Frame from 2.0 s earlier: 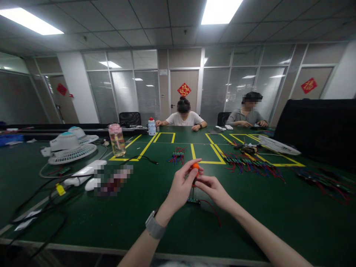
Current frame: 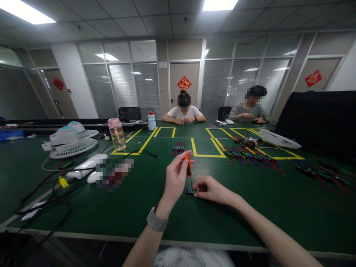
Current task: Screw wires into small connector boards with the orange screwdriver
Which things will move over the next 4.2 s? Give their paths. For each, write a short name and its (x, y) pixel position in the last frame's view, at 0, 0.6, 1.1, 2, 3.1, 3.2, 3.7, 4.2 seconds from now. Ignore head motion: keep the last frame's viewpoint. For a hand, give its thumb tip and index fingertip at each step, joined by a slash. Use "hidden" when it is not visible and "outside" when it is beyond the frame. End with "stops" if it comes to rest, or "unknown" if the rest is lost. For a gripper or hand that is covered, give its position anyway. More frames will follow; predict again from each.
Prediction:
left hand: (189, 159)/(192, 152) (191, 162)/(194, 155) (190, 161)/(192, 155) (189, 160)/(192, 151) (198, 150)/(200, 151) (193, 148)/(196, 148) (196, 151)/(194, 152) (200, 153)/(201, 150)

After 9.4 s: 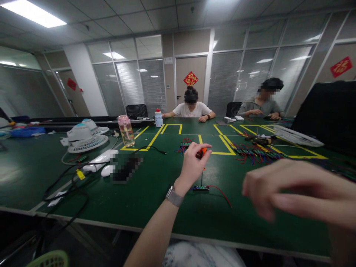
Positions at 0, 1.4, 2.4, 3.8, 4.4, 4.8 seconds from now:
left hand: (210, 151)/(212, 148) (207, 154)/(210, 147) (206, 154)/(208, 147) (201, 151)/(204, 144) (208, 155)/(208, 148) (206, 154)/(208, 145)
right hand: (242, 193)/(240, 194) (202, 190)/(201, 188) stops

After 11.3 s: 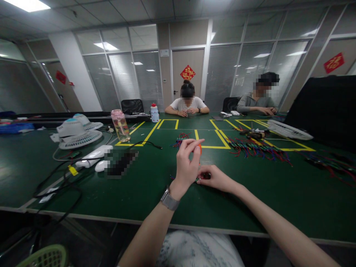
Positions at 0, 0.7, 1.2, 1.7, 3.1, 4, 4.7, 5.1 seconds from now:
orange screwdriver: (200, 154) (199, 153) (197, 152) (198, 152) (197, 154) (191, 151) stops
left hand: (199, 147)/(205, 141) (198, 146)/(204, 138) (196, 146)/(202, 138) (196, 146)/(203, 138) (202, 149)/(208, 143) (194, 144)/(198, 138) stops
right hand: (197, 182)/(197, 181) (198, 182)/(197, 181) (198, 182)/(199, 180) (198, 183)/(199, 182) (196, 180)/(197, 181) (199, 182)/(198, 184) (199, 182)/(200, 188) (200, 180)/(201, 186)

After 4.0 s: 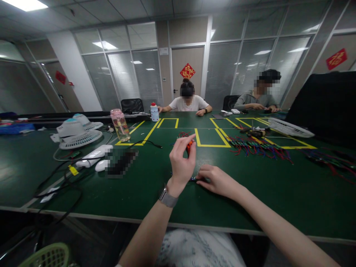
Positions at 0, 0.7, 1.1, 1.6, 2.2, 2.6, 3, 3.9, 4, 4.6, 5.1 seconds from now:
orange screwdriver: (190, 150) (189, 149) (189, 150) (185, 163) (182, 173) (182, 173) (182, 174) (182, 174) (181, 172) stops
bunch of short colored wires: hidden hidden hidden hidden hidden hidden hidden (206, 173) (203, 169) (204, 163) (203, 163)
left hand: (193, 143)/(197, 136) (193, 143)/(197, 137) (193, 143)/(197, 137) (190, 144)/(197, 136) (194, 177)/(197, 173) (194, 178)/(196, 175) (194, 178)/(197, 175) (194, 178)/(199, 170) (193, 177)/(198, 166) (193, 175)/(192, 173) (192, 175)/(194, 173)
right hand: (198, 181)/(198, 182) (199, 180)/(200, 186) (200, 179)/(200, 184) (201, 177)/(202, 181) (202, 177)/(202, 180) (202, 177)/(201, 181) (201, 176)/(200, 180) (203, 173)/(203, 177) (206, 170)/(205, 173) (213, 164)/(214, 167) (213, 166)/(212, 169)

